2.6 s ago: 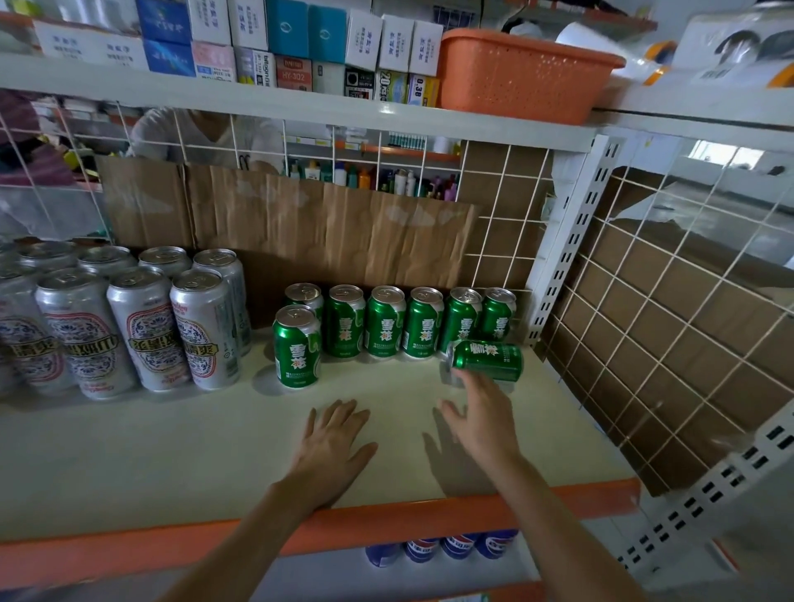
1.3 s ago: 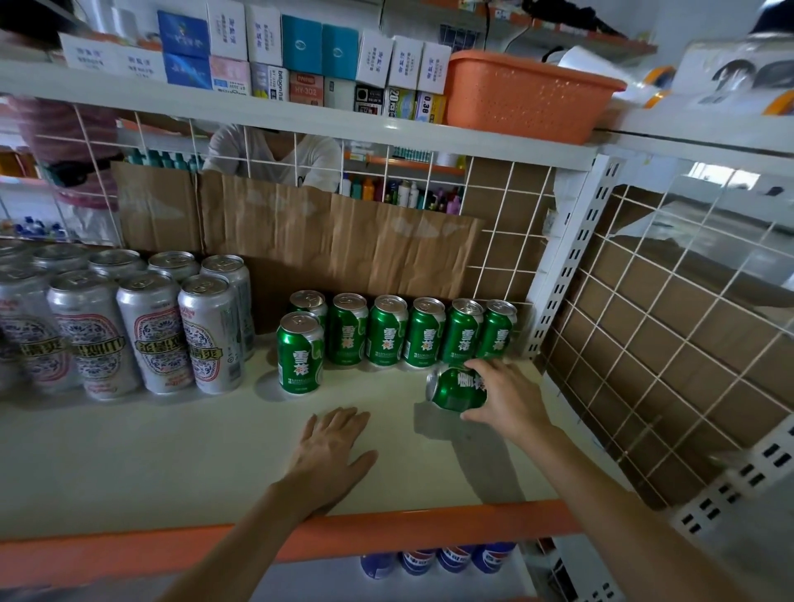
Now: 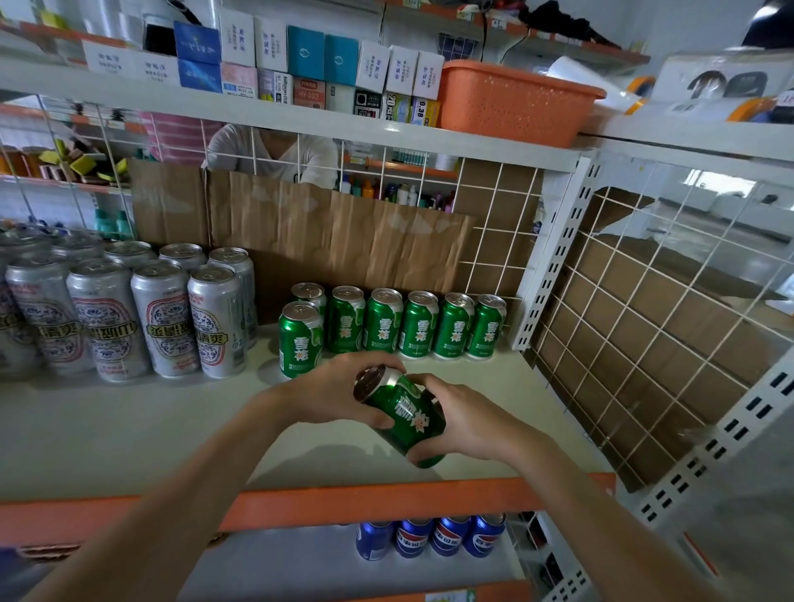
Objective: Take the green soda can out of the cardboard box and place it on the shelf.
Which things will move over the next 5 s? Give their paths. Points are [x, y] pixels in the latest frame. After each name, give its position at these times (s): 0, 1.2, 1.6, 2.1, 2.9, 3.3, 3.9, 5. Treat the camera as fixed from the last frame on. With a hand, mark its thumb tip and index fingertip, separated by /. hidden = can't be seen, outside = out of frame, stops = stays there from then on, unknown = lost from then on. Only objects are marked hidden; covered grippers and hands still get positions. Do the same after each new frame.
green drink can: [403, 413] [402, 404] [408, 400] [403, 408] [385, 386] [357, 354] [342, 344] [347, 348]
left hand: [389, 421]/[406, 370] [411, 395]/[405, 344] [418, 388]/[420, 338] [416, 379]/[426, 334] [401, 350]/[416, 324] [371, 337]/[381, 312] [354, 329]/[362, 310] [349, 350]/[363, 307]
right hand: [402, 456]/[402, 379] [394, 442]/[400, 388] [402, 454]/[395, 397] [391, 458]/[407, 406] [377, 449]/[399, 389] [407, 429]/[432, 386] [420, 429]/[441, 397] [421, 428]/[439, 400]

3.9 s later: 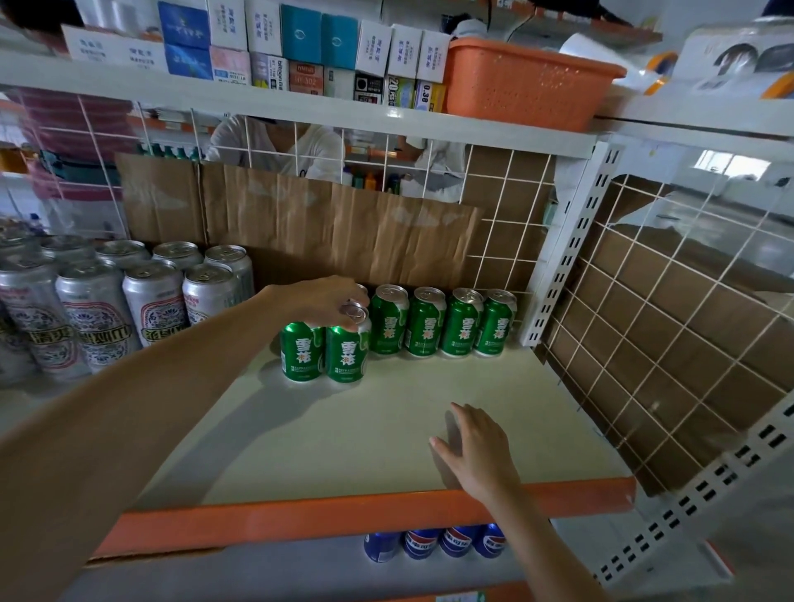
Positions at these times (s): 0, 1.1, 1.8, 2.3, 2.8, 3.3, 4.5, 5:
left hand: [358, 329]/[366, 309] [354, 351]/[367, 305] [326, 456]/[331, 396] outside/[177, 531] outside outside outside outside
right hand: [429, 432]/[450, 398] [429, 431]/[447, 401] [405, 439]/[414, 392] [290, 555]/[301, 477] outside outside outside outside

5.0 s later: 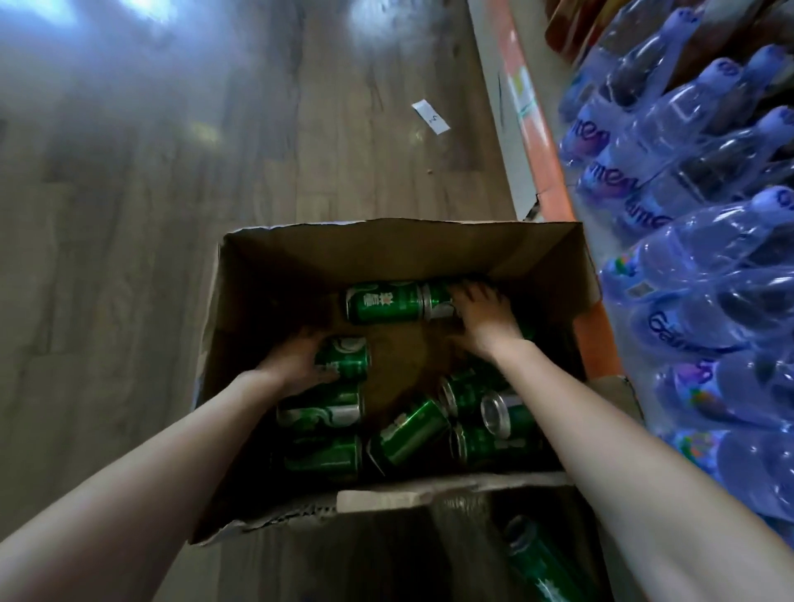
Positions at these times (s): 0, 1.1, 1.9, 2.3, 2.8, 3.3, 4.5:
green drink can: [342, 359] [343, 354] [356, 318] [405, 55] hidden hidden hidden
green drink can: [445, 302] [445, 304] [469, 298] [729, 189] hidden hidden hidden
left hand: [338, 370]/[337, 326] [350, 374]/[351, 327] [366, 351]/[358, 277] [408, 290]/[383, 133] unknown
right hand: [448, 332]/[450, 282] [450, 320]/[444, 275] [474, 326]/[466, 262] [646, 305]/[621, 162] unknown

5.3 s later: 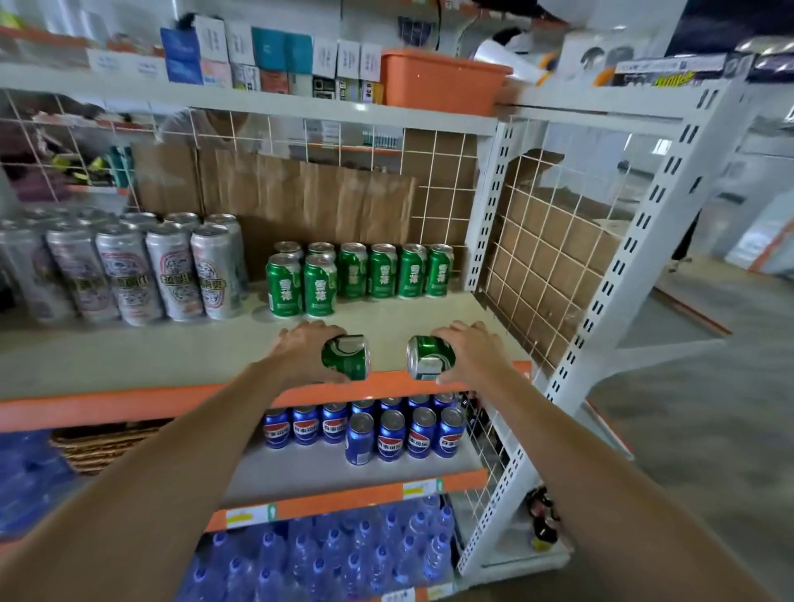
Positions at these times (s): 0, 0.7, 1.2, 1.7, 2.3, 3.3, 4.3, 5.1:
green drink can: [344, 356] [377, 312] [377, 299] [368, 293] [375, 277] [381, 280] [377, 278] [378, 293]
green drink can: [431, 357] [450, 338] [443, 291] stops
left hand: [351, 376]/[346, 327] [383, 327]/[374, 288] [383, 313]/[378, 270] [375, 310]/[372, 266] [368, 271]/[352, 250] [380, 270]/[377, 243] [386, 264]/[369, 249] [347, 327]/[341, 319]
right hand: [436, 378]/[431, 326] [457, 349]/[450, 310] [415, 312]/[420, 278] [367, 292]/[379, 281] [394, 287]/[396, 277] [374, 302]/[384, 273] [367, 300]/[381, 275] [371, 316]/[383, 289]

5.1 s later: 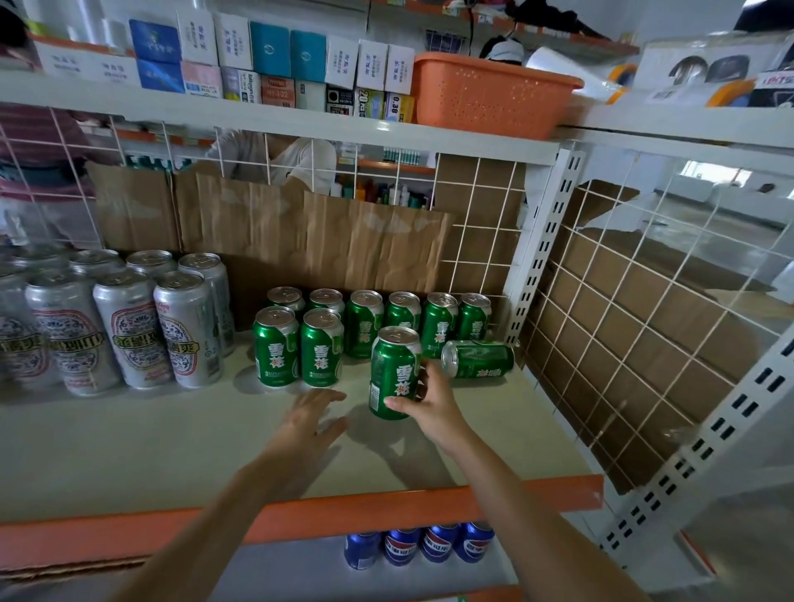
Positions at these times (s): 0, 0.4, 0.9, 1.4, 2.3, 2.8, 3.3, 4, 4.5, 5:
green drink can: [395, 374] [377, 363] [361, 342] [358, 335] [372, 340] stops
green drink can: [478, 360] [478, 360] [478, 360] [478, 360] [469, 358] [466, 362] [442, 400] [376, 416] [394, 399] [401, 398]
left hand: [351, 420]/[344, 398] [349, 437]/[347, 395] [349, 436]/[347, 401] [348, 435]/[347, 397] [348, 434]/[347, 395] [347, 433]/[346, 397] [353, 435]/[356, 402] [372, 409]/[365, 394] [369, 391]/[375, 381] [397, 431]/[389, 391]
right hand: [384, 401]/[402, 362] [372, 397]/[394, 360] [357, 381]/[380, 343] [354, 377]/[377, 342] [467, 375]/[474, 331] [474, 380]/[468, 340] [443, 424]/[437, 372] [372, 440]/[376, 376] [404, 397]/[417, 365] [399, 395]/[404, 341]

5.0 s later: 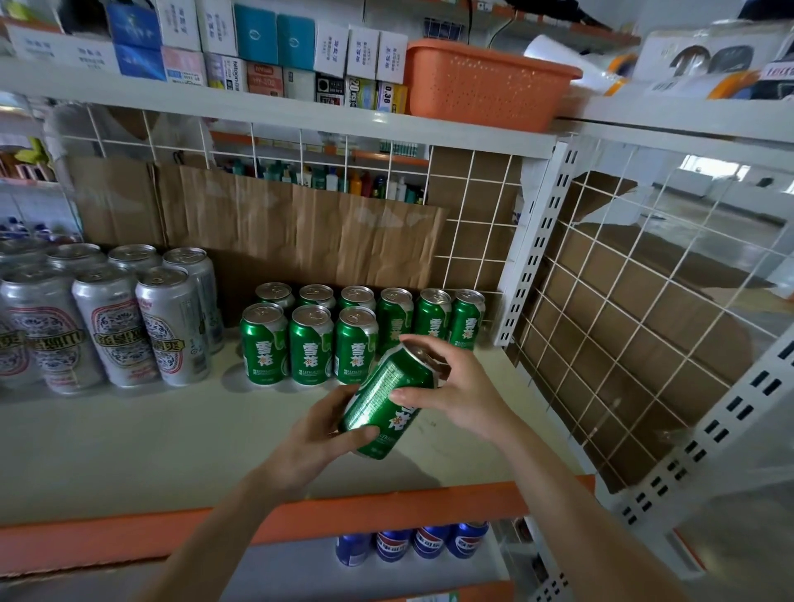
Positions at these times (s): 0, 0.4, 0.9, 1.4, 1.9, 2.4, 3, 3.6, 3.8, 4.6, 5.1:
green drink can: [390, 400] [381, 393] [394, 387] [392, 388] [399, 383] [398, 350] stops
left hand: [384, 435]/[379, 391] [387, 429]/[375, 390] [391, 425]/[389, 386] [401, 354]/[401, 323] [421, 350]/[417, 329] [421, 336]/[416, 310] [416, 335]/[412, 303] [417, 327]/[408, 295] [416, 327]/[408, 293] [379, 347]/[374, 305] [349, 421]/[340, 371]
right hand: [387, 397]/[394, 341] [398, 387]/[407, 340] [394, 393]/[402, 362] [376, 396]/[404, 351] [380, 392]/[412, 351] [438, 406]/[461, 377] [450, 418]/[463, 394] [452, 416]/[464, 394] [452, 415]/[464, 395] [446, 420]/[461, 397] [439, 424]/[450, 391]

